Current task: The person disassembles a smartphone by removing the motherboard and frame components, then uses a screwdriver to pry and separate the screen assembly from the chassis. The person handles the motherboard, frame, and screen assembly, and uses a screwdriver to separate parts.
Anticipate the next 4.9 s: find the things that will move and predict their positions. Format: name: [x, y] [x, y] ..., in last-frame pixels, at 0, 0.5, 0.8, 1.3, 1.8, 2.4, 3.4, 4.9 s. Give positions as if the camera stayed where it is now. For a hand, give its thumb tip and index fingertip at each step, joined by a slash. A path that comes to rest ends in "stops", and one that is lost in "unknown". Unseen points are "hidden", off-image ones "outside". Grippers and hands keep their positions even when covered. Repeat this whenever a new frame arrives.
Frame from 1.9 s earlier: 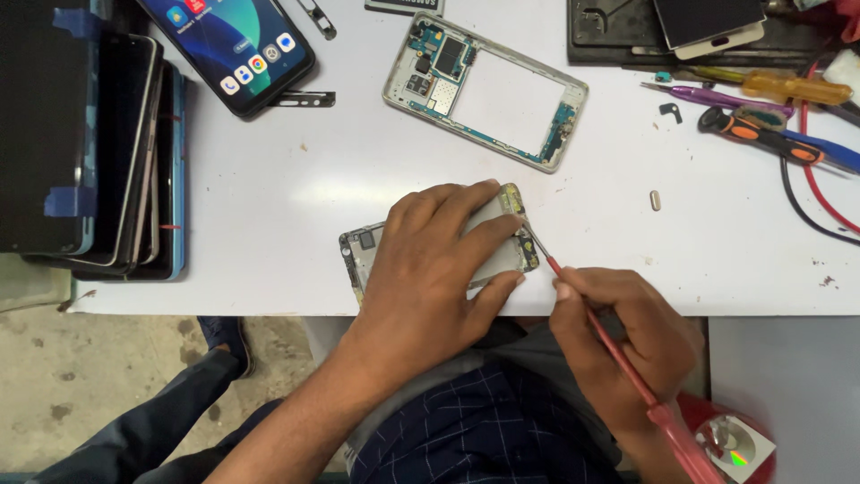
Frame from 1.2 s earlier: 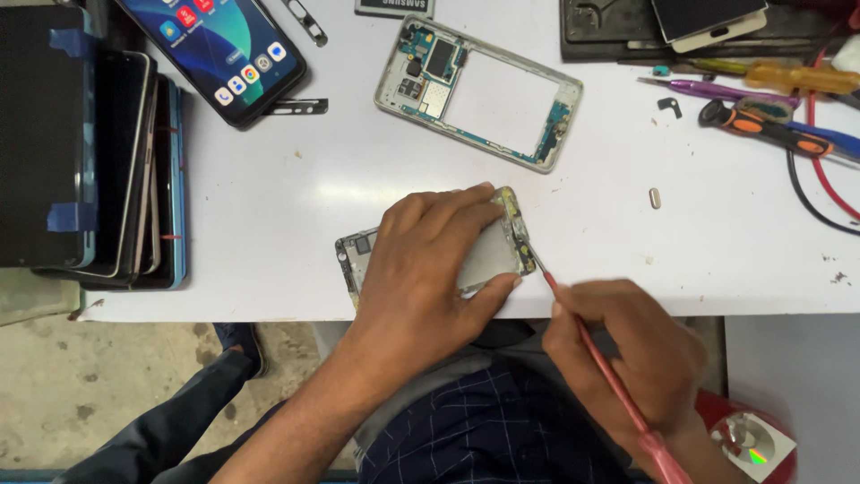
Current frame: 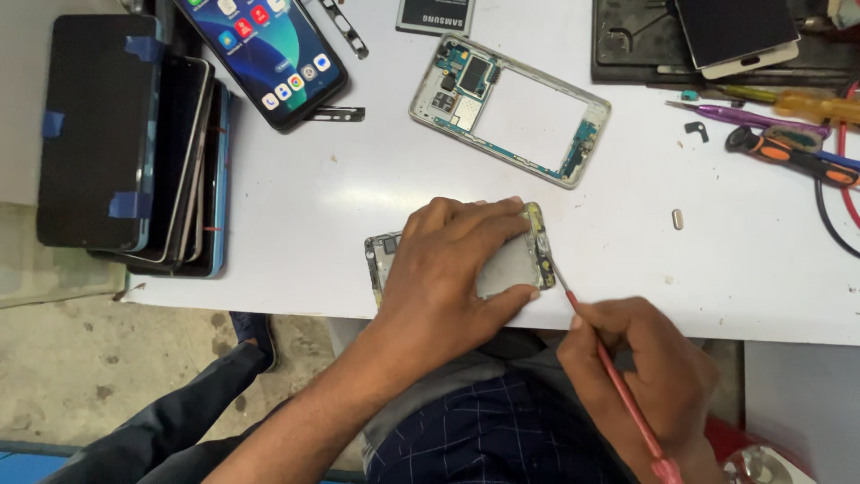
long red screwdriver: [645, 433] [649, 420] [656, 406] [694, 399] [663, 418] [653, 411] [658, 422] [667, 421]
right hand: [571, 309]/[582, 302] [570, 303]/[580, 296] [570, 302]/[578, 289] [586, 299]/[582, 286] [579, 313]/[577, 299] [573, 306]/[572, 294] stops

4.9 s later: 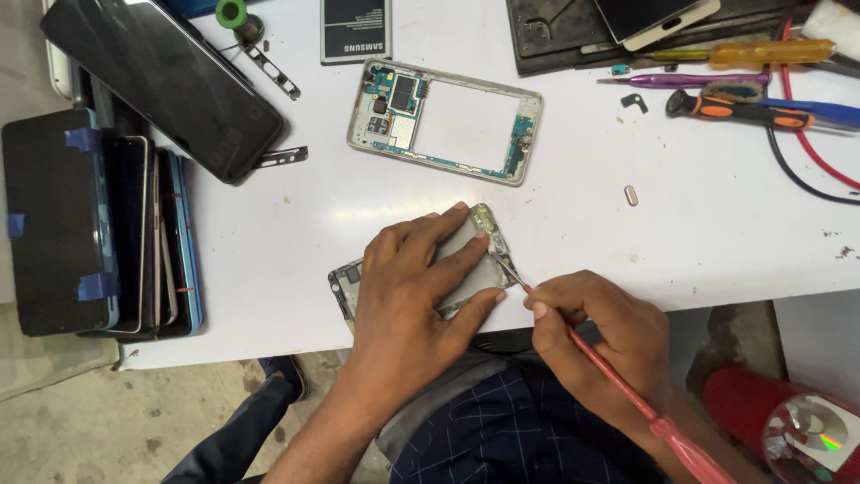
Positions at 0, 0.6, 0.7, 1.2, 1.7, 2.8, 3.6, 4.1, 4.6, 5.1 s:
grey phone screen assembly: [423, 276] [423, 276] [422, 277] [422, 277] [422, 277] [423, 277] [425, 282] [457, 354] [424, 343] [238, 368]
long red screwdriver: [641, 405] [638, 399] [632, 397] [637, 396] [645, 403] [645, 406] [754, 400] outside [844, 401] [784, 395]
left hand: [495, 298]/[480, 239] [496, 300]/[480, 241] [496, 300]/[481, 243] [495, 300]/[480, 241] [496, 300]/[481, 243] [497, 299]/[482, 243] [443, 317]/[399, 257] [424, 358]/[442, 365] [389, 355]/[398, 337] [227, 376]/[197, 358]
right hand: [537, 302]/[536, 292] [534, 296]/[535, 285] [536, 297]/[535, 290] [537, 296]/[535, 287] [539, 298]/[537, 290] [538, 302]/[536, 291] [659, 287]/[658, 281] [781, 288]/[776, 294] [759, 276]/[758, 278] [688, 296]/[708, 277]

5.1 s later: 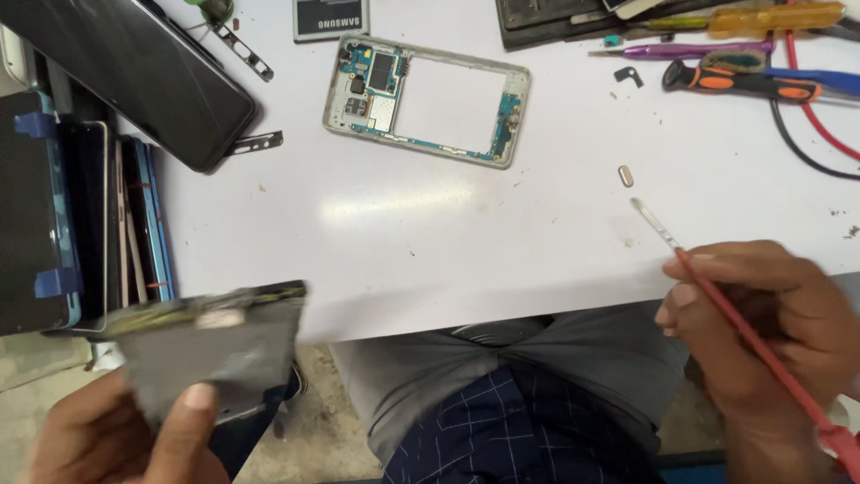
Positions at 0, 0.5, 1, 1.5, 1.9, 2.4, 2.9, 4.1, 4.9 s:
grey phone screen assembly: [211, 366] [380, 259] [372, 268] stops
long red screwdriver: [790, 384] [749, 402] [643, 375] [602, 370] [597, 383] [566, 383] [568, 376] [587, 352] [591, 356]
left hand: [198, 374]/[166, 356] [366, 255]/[356, 213] [463, 275]/[411, 181] stops
right hand: [687, 280]/[708, 260] [615, 305]/[619, 292] [522, 277]/[528, 267] [492, 271]/[500, 264] [489, 270]/[500, 266] [477, 266]/[491, 264] [474, 268]/[485, 254] [480, 252]/[488, 239] [483, 254]/[487, 248]

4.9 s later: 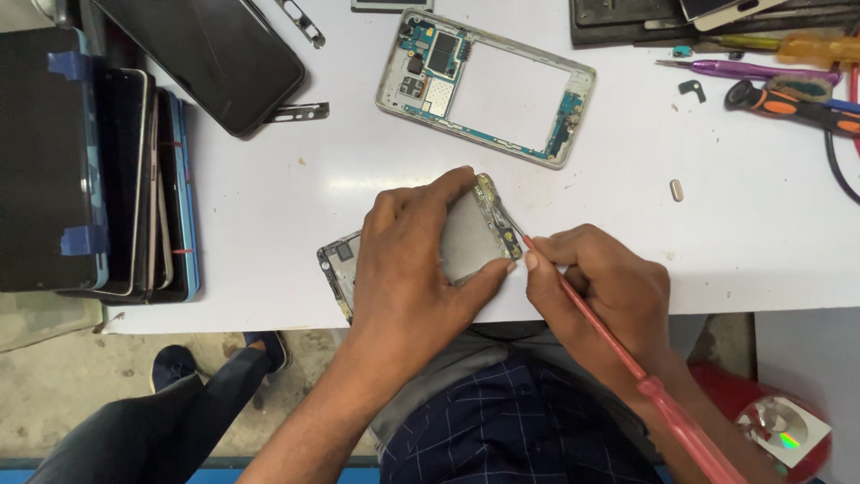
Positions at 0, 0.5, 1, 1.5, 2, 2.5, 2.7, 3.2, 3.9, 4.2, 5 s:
long red screwdriver: [634, 367] [630, 354] [632, 363] [665, 375] [629, 386] [653, 369] [665, 360] [744, 254] [802, 316] [799, 324] [750, 288]
left hand: [502, 271]/[467, 174] [503, 270]/[465, 175] [501, 269]/[465, 173] [503, 269]/[465, 170] [503, 270]/[465, 174] [504, 273]/[468, 176] [503, 271]/[469, 177] [503, 271]/[468, 174] [492, 345]/[458, 241] [463, 345]/[443, 277] [448, 355]/[444, 324]
right hand: [529, 254]/[533, 248] [525, 250]/[530, 239] [527, 252]/[535, 243] [543, 259]/[553, 264] [529, 260]/[545, 267] [538, 247]/[546, 250] [541, 243]/[546, 252] [563, 223]/[582, 246] [646, 242]/[641, 255] [650, 240]/[645, 253] [690, 248]/[685, 275]

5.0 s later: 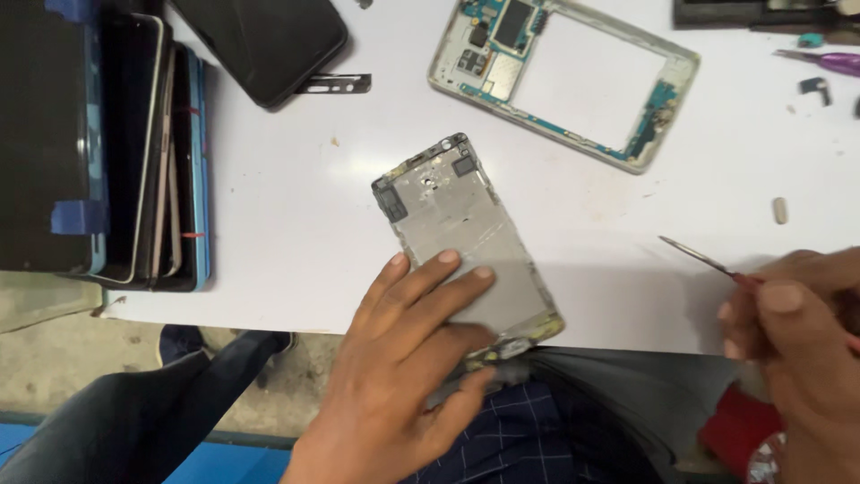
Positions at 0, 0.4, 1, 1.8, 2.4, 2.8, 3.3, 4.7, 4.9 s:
grey phone screen assembly: [468, 251] [486, 308] [576, 243] [613, 225] [664, 203] [662, 201] [656, 197] [663, 193] [663, 193]
long red screwdriver: [849, 336] outside outside outside outside [748, 482] outside [746, 459] [733, 443]
left hand: [485, 381]/[483, 346] [460, 430]/[457, 429] [442, 300]/[485, 267] [532, 305]/[513, 167] [583, 313]/[534, 174] [578, 297]/[533, 165] [569, 293]/[539, 184] stops
right hand: [775, 281]/[762, 311] [756, 278]/[743, 296] [754, 290]/[739, 288] [754, 290]/[744, 296] [620, 328]/[633, 315] [592, 308]/[615, 312] [590, 312]/[612, 318] [590, 297]/[600, 294] [591, 293]/[599, 292]

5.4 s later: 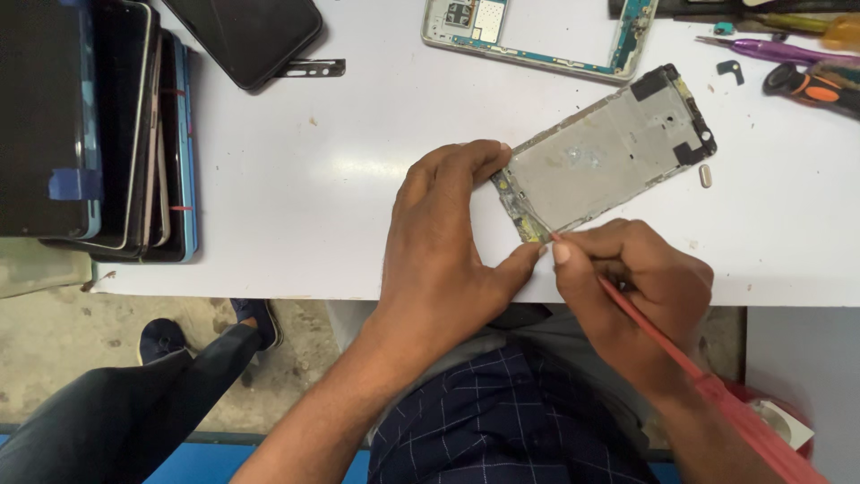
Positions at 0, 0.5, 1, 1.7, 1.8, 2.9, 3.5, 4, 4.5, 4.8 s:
grey phone screen assembly: [602, 156] [602, 157] [602, 157] [629, 163] [613, 140] [182, 92] [208, 130] [348, 172] [476, 311] [517, 205]
long red screwdriver: [685, 363] [674, 373] [675, 370] [842, 430] outside [769, 392] [651, 316] [761, 385] [798, 330] [788, 348]
left hand: [535, 247]/[496, 150] [534, 244]/[494, 148] [534, 248]/[493, 151] [563, 217]/[553, 214] [559, 185]/[549, 189] [295, 213]/[301, 214] [279, 239]/[282, 226] [407, 248]/[411, 238] [443, 289]/[436, 163] [325, 220]/[295, 143]
right hand: [557, 242]/[562, 241] [555, 248]/[563, 246] [560, 249]/[564, 253] [811, 281]/[777, 298] [828, 279]/[786, 303] [655, 258]/[657, 255] [510, 248]/[522, 260] [630, 254]/[580, 245] [625, 280]/[593, 261] [631, 246]/[624, 222]

